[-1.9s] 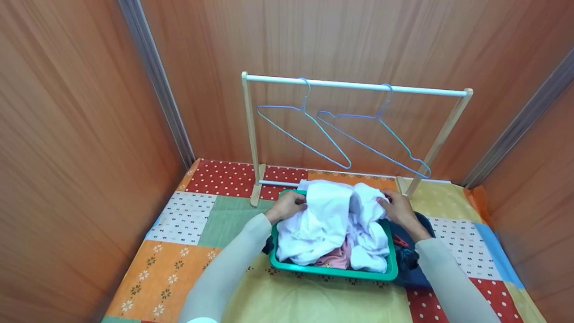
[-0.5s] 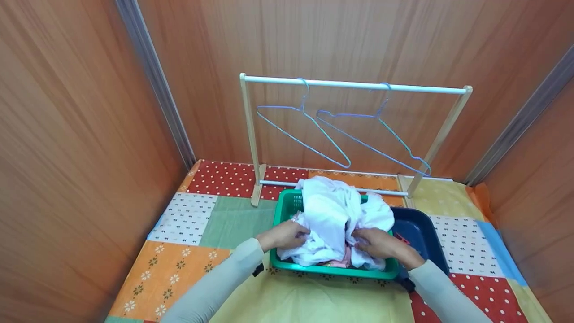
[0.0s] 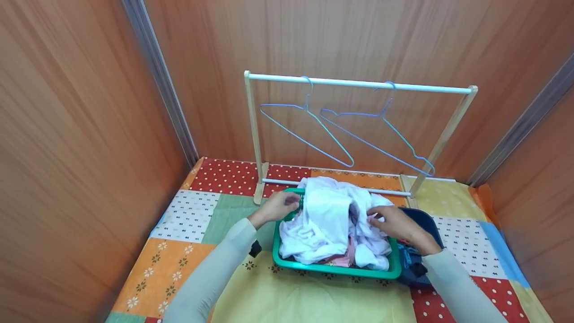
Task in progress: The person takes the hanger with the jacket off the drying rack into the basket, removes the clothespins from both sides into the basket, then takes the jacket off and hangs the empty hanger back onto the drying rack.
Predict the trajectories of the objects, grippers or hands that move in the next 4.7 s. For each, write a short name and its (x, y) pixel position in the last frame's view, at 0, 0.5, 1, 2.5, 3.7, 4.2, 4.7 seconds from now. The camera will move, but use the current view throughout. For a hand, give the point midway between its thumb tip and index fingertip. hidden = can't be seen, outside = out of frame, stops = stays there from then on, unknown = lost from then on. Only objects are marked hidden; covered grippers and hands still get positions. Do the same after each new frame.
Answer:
left hand: (297, 203) (302, 190) (304, 196) (307, 236) (297, 207) (297, 190) (294, 193)
right hand: (363, 218) (357, 193) (353, 194) (342, 240) (353, 225) (370, 210) (371, 211)

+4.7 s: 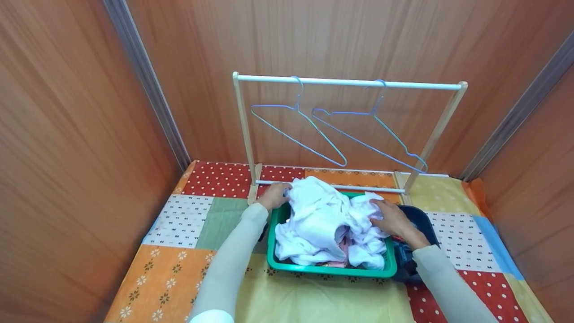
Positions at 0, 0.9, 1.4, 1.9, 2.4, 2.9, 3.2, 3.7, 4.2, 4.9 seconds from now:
left hand: (288, 194) (299, 189) (313, 229) (318, 253) (317, 244) (302, 207) (298, 194) (301, 197) (299, 197) (306, 205)
right hand: (366, 210) (371, 207) (347, 221) (331, 248) (334, 245) (352, 221) (361, 207) (369, 198) (373, 200) (364, 200)

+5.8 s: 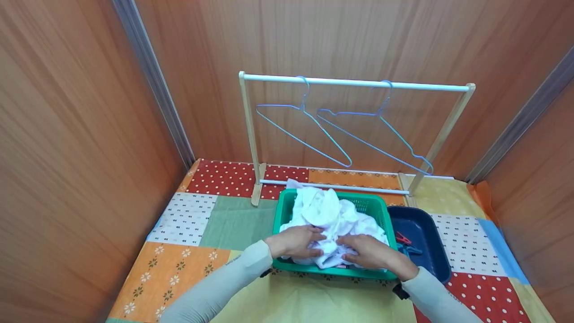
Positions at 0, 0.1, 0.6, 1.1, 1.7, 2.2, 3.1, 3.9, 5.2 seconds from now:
left hand: (322, 246) (322, 242) (306, 205) (301, 188) (304, 193) (301, 193) (315, 198) (316, 244) (312, 200)
right hand: (334, 250) (336, 247) (347, 228) (348, 220) (334, 191) (320, 196) (327, 195) (323, 243) (318, 196)

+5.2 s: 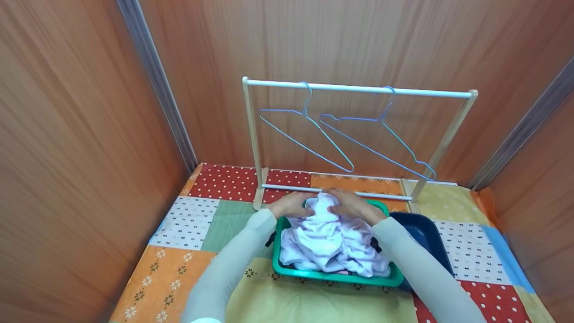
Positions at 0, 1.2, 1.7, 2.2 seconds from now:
left hand: (314, 205) (315, 224) (314, 223) unknown
right hand: (320, 201) (320, 221) (319, 222) unknown

